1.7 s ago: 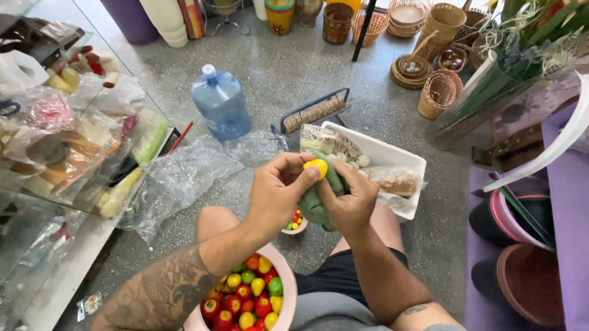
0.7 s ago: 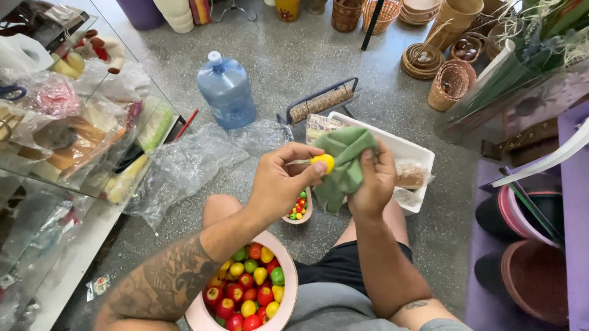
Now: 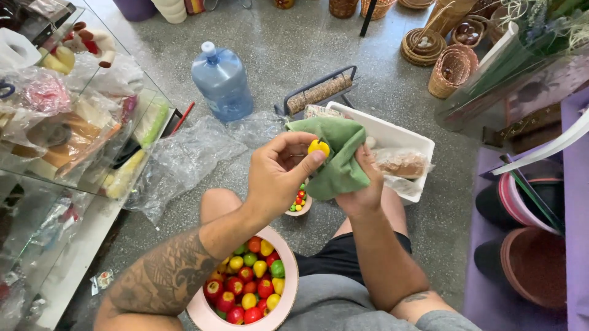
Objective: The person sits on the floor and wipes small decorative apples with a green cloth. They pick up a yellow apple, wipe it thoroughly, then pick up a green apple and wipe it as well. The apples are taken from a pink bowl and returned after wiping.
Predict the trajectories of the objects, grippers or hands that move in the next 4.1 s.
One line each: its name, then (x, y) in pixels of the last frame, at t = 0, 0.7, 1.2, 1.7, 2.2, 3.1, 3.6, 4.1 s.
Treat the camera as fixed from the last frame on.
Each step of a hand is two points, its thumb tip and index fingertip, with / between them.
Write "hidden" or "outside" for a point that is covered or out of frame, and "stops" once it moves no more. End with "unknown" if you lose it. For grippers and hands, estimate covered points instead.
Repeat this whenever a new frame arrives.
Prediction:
small yellow apple: (318, 149) (331, 162) (329, 159) (330, 161) (321, 152) (296, 160) hidden hidden
green cloth: (337, 154) (329, 171) (328, 170) (328, 167) (350, 165) (318, 201) (317, 189) (308, 265)
left hand: (326, 154)/(317, 137) (321, 159)/(323, 145) (333, 167)/(327, 145) (334, 169)/(332, 149) (326, 158)/(323, 140) (319, 159)/(314, 142) (328, 176)/(329, 176) (335, 206)/(332, 207)
right hand: (360, 138)/(345, 121) (354, 158)/(338, 144) (342, 170)/(336, 141) (348, 172)/(337, 141) (360, 149)/(377, 142) (317, 162)/(320, 148) (334, 165)/(325, 158) (300, 288)/(277, 272)

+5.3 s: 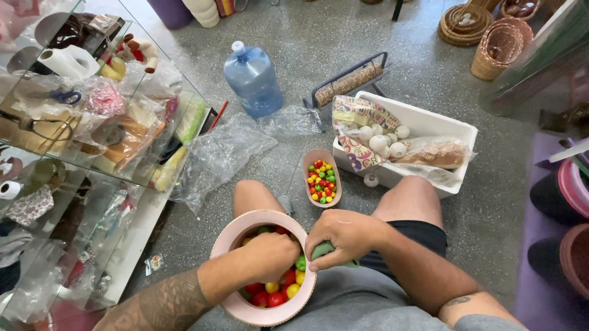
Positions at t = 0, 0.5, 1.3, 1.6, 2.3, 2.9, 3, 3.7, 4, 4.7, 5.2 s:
small green apple: (301, 263) (295, 269) (283, 281) (306, 213) (340, 139) (346, 151) (341, 149) stops
green cloth: (325, 252) (324, 254) (325, 253) (323, 255) (344, 230) (347, 170) (348, 162) (363, 152) (365, 151) (352, 145) (355, 154)
left hand: (279, 277)/(284, 262) (302, 275)/(293, 262) (276, 291)/(288, 278) (305, 228)/(315, 212) (353, 151)/(339, 127) (354, 165)/(350, 138) (349, 162)/(347, 135) (344, 160)/(340, 136) (350, 161)/(341, 136) (349, 163)/(345, 136) (349, 162)/(339, 146)
right hand: (308, 271)/(308, 264) (308, 275)/(306, 268) (311, 274)/(306, 264) (310, 275)/(305, 266) (337, 230)/(326, 214) (351, 143)/(350, 138) (349, 138)/(351, 134) (354, 141)/(365, 131) (383, 126)/(366, 125) (370, 151)/(368, 128) (384, 154)/(365, 166)

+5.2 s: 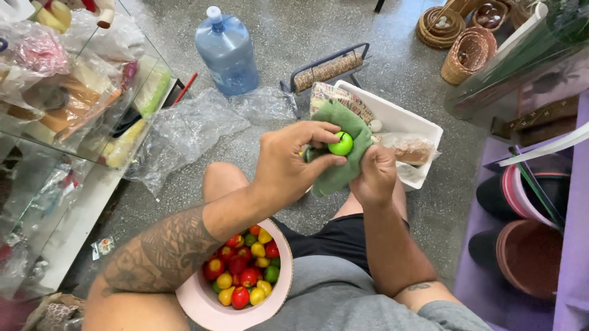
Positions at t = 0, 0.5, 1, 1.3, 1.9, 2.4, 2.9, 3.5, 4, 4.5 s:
green cloth: (344, 147) (350, 160) (350, 157) (352, 149) (348, 148) (348, 151) (349, 158) (347, 138) (336, 148) (349, 155)
left hand: (346, 157)/(338, 139) (351, 154)/(354, 136) (344, 157)/(346, 135) (349, 154)/(347, 125) (345, 154)/(344, 126) (338, 156)/(348, 130) (344, 161)/(349, 136) (336, 130)/(342, 133) (346, 146)/(347, 118) (347, 155)/(349, 134)
right hand: (375, 150)/(353, 160) (379, 144)/(355, 137) (374, 140)/(360, 127) (368, 146)/(356, 127) (364, 147)/(352, 118) (365, 138)/(354, 131) (360, 142)/(354, 141) (336, 151)/(349, 133) (342, 153)/(336, 146) (361, 141)/(351, 143)

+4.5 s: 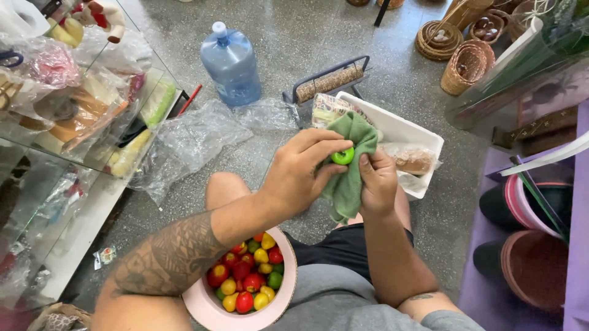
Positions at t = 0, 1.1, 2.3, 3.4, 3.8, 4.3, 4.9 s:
small green apple: (342, 154) (348, 149) (343, 151) (342, 147) (339, 134) (343, 127) (340, 127)
green cloth: (350, 164) (354, 159) (359, 142) (358, 150) (353, 142) (353, 145) (350, 140)
left hand: (348, 163)/(350, 143) (345, 157)/(354, 138) (342, 154)/(342, 136) (348, 154)/(345, 130) (340, 138)/(339, 118) (339, 130)/(342, 109) (340, 133)/(341, 109)
right hand: (361, 149)/(352, 152) (363, 156)/(358, 152) (374, 157)/(359, 159) (365, 155)/(361, 146) (364, 133)/(356, 132) (363, 135)/(354, 127) (353, 140)/(352, 123)

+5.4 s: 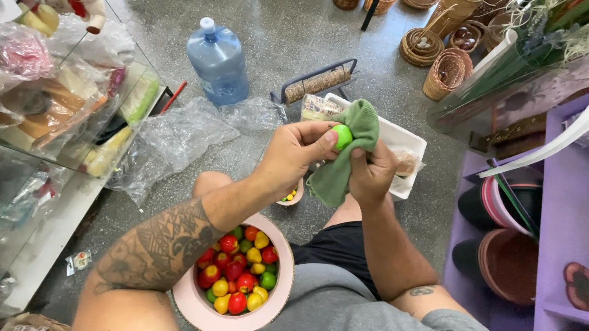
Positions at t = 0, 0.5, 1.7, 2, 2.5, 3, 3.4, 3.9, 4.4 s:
small green apple: (341, 137) (348, 141) (337, 136) (338, 139) (337, 138) (338, 137) (338, 138) (342, 142) (346, 156)
green cloth: (348, 152) (352, 145) (342, 156) (339, 157) (340, 158) (340, 159) (350, 154) (349, 160) (342, 174)
left hand: (339, 132)/(343, 123) (342, 133)/(348, 135) (343, 148)/(338, 120) (340, 151)/(338, 122) (341, 150)/(341, 121) (345, 152)/(344, 119) (337, 148)/(341, 121) (337, 149)/(344, 122) (350, 171)/(346, 140)
right hand: (355, 145)/(350, 153) (356, 156)/(351, 162) (351, 137)/(350, 140) (345, 143)/(344, 142) (359, 140)/(343, 147) (350, 144)/(348, 141) (371, 145)/(354, 149) (359, 145)/(358, 146) (364, 137)/(348, 146)

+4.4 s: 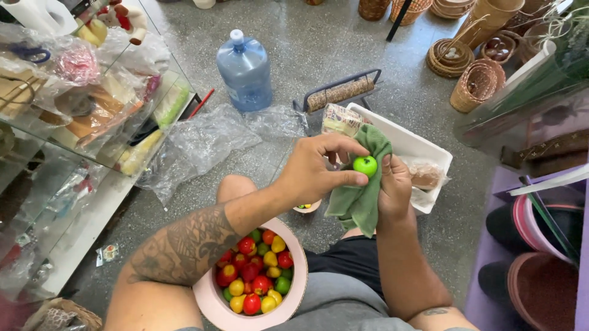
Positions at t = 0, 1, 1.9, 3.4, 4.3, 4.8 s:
green cloth: (362, 184) (365, 182) (364, 180) (370, 171) (370, 176) (368, 183)
left hand: (369, 181)/(366, 151) (368, 175)/(370, 151) (365, 168)/(371, 156) (369, 172)/(368, 143) (359, 162)/(363, 149) (368, 177)/(371, 152)
right hand: (385, 149)/(368, 157) (381, 157)/(370, 151) (373, 160)/(369, 150) (380, 162)/(376, 165) (387, 169)/(379, 177) (387, 163)/(377, 172)

